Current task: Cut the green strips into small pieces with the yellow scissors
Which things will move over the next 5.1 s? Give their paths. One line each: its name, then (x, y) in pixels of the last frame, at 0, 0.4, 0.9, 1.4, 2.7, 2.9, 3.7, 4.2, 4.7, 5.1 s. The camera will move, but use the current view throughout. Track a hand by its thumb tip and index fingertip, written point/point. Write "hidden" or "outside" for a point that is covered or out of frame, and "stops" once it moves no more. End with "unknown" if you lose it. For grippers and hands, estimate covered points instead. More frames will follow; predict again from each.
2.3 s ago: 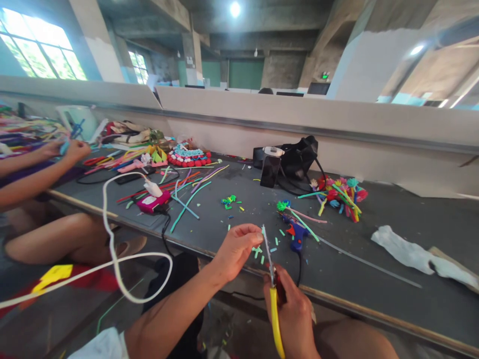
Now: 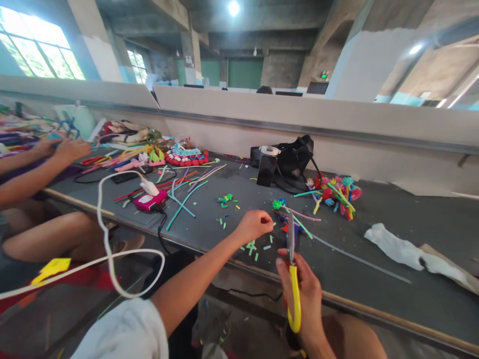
yellow-handled scissors: (292, 263) (266, 274) (265, 274) (263, 273) (300, 273) (297, 274) (266, 273) stops
short light green strip piece: (273, 223) (253, 222) (253, 225) (251, 226) (274, 264) (272, 266) (252, 226) stops
left hand: (272, 226)/(273, 228) (253, 225)/(253, 227) (254, 228)/(254, 229) (251, 228)/(252, 231) (274, 268)/(274, 274) (274, 273)/(271, 277) (253, 231)/(253, 232) (252, 232)/(252, 234) stops
right hand: (280, 260)/(282, 256) (262, 271)/(267, 261) (268, 275)/(266, 260) (272, 279)/(266, 259) (283, 263)/(285, 255) (279, 266)/(282, 255) (264, 274)/(267, 259) (272, 276)/(268, 259) (269, 275)/(268, 261) (272, 277)/(268, 260)

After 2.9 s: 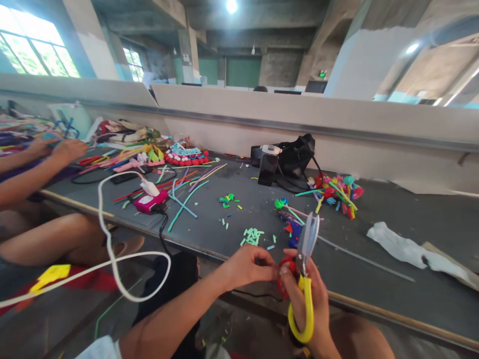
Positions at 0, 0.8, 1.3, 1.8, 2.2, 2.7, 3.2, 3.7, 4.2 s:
yellow-handled scissors: (303, 274) (270, 274) (271, 274) (272, 274) (271, 273) (271, 273) (287, 272) (306, 271) (301, 274)
short light green strip piece: (278, 266) (256, 227) (255, 226) (255, 226) (255, 226) (256, 226) (272, 253) (281, 271) (277, 268)
left hand: (280, 274)/(277, 278) (258, 232)/(258, 232) (257, 232)/(257, 235) (255, 232)/(257, 234) (255, 231)/(255, 236) (256, 232)/(256, 236) (269, 256)/(272, 262) (277, 272)/(279, 278) (279, 272)/(275, 272)
right hand: (284, 266)/(286, 255) (269, 274)/(270, 260) (277, 277)/(272, 259) stops

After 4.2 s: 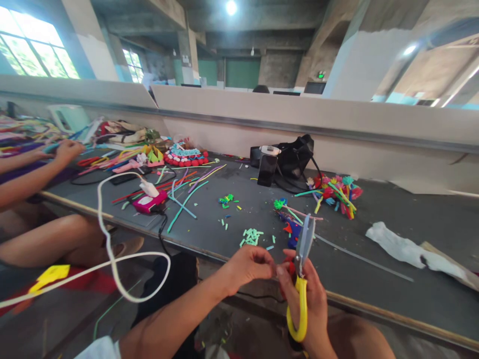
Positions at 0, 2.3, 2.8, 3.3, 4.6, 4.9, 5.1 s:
yellow-handled scissors: (300, 274) (274, 275) (300, 273) (297, 278) (266, 276) stops
short light green strip piece: (276, 268) (259, 233) (278, 267) (276, 268) (253, 229) stops
left hand: (278, 272)/(274, 272) (260, 239)/(257, 244) (274, 272)/(279, 282) (276, 278)/(273, 277) (255, 233)/(253, 236) stops
right hand: (281, 266)/(285, 254) (269, 273)/(268, 265) (283, 264)/(286, 256) (281, 267)/(282, 257) (272, 281)/(270, 261) (275, 282)/(270, 262) (276, 285)/(269, 264)

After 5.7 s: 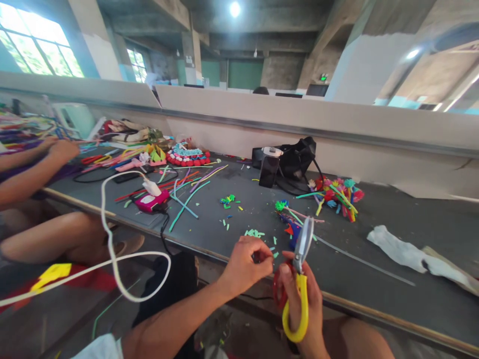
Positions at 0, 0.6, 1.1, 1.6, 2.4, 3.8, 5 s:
yellow-handled scissors: (299, 273) (303, 274) (287, 280) (268, 278) (267, 280) (296, 236) (316, 235)
short light green strip piece: (275, 255) (279, 273) (262, 236) (255, 229) (256, 230) (229, 219) (227, 219)
left hand: (269, 259)/(270, 263) (278, 276)/(277, 280) (264, 243)/(261, 245) (256, 235)/(254, 237) (256, 237)/(254, 238) (232, 220)/(234, 221) (285, 227)/(284, 233)
right hand: (282, 266)/(284, 255) (285, 265)/(288, 255) (276, 272)/(280, 260) (269, 277)/(269, 262) (270, 281)/(269, 265) (289, 237)/(300, 233) (302, 230)/(311, 225)

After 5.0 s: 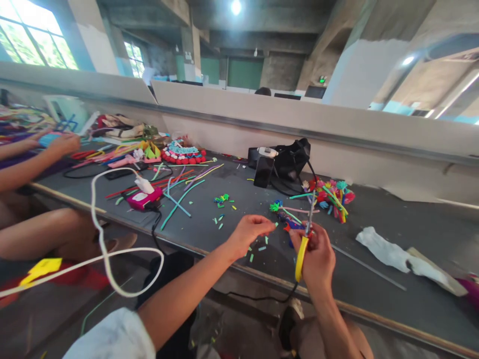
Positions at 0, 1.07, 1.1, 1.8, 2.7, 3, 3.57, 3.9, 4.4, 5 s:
yellow-handled scissors: (306, 235) (273, 250) (271, 251) (265, 254) (278, 247) (288, 245) (298, 248) (292, 250) (272, 262) (272, 267)
short light green strip piece: (276, 224) (256, 211) (254, 210) (252, 209) (257, 218) (271, 238) (274, 246) (265, 228) (258, 212) (260, 214)
left hand: (277, 227)/(276, 233) (256, 217)/(254, 217) (255, 216)/(253, 217) (253, 215)/(251, 217) (257, 224)/(256, 226) (267, 242)/(266, 245) (274, 248)/(272, 253) (265, 232)/(263, 234) (258, 215)/(257, 217) (261, 217)/(259, 221)
right hand: (293, 231)/(302, 226) (267, 246)/(271, 239) (266, 247)/(270, 240) (263, 251)/(264, 245) (267, 245)/(268, 243) (272, 242)/(279, 234) (278, 242)/(287, 233) (276, 246)/(282, 236) (263, 257)/(269, 249) (263, 262)/(268, 253)

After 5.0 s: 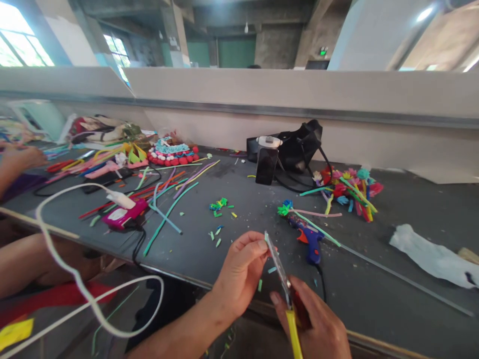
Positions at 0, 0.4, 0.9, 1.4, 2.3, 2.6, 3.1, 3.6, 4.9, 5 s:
yellow-handled scissors: (289, 304) (289, 306) (289, 307) (289, 307) (323, 283) (324, 285) (326, 295) (296, 301) (290, 302) (290, 302)
short light green strip piece: (266, 237) (266, 237) (266, 237) (267, 237) (289, 282) (290, 283) (291, 287) (264, 237) stops
left hand: (269, 245)/(267, 248) (268, 244)/(267, 248) (269, 245)/(269, 249) (268, 244)/(268, 248) (285, 288)/(282, 295) (289, 285)/(284, 293) (289, 291)/(286, 292) (265, 246)/(262, 250) stops
right hand: (276, 298)/(281, 281) (275, 298)/(281, 281) (277, 299)/(282, 284) (277, 299)/(279, 287) (293, 278)/(298, 263) (294, 278)/(301, 262) (298, 283)/(303, 264) (287, 295)/(290, 272) (280, 297)/(285, 277) (279, 298)/(285, 278)

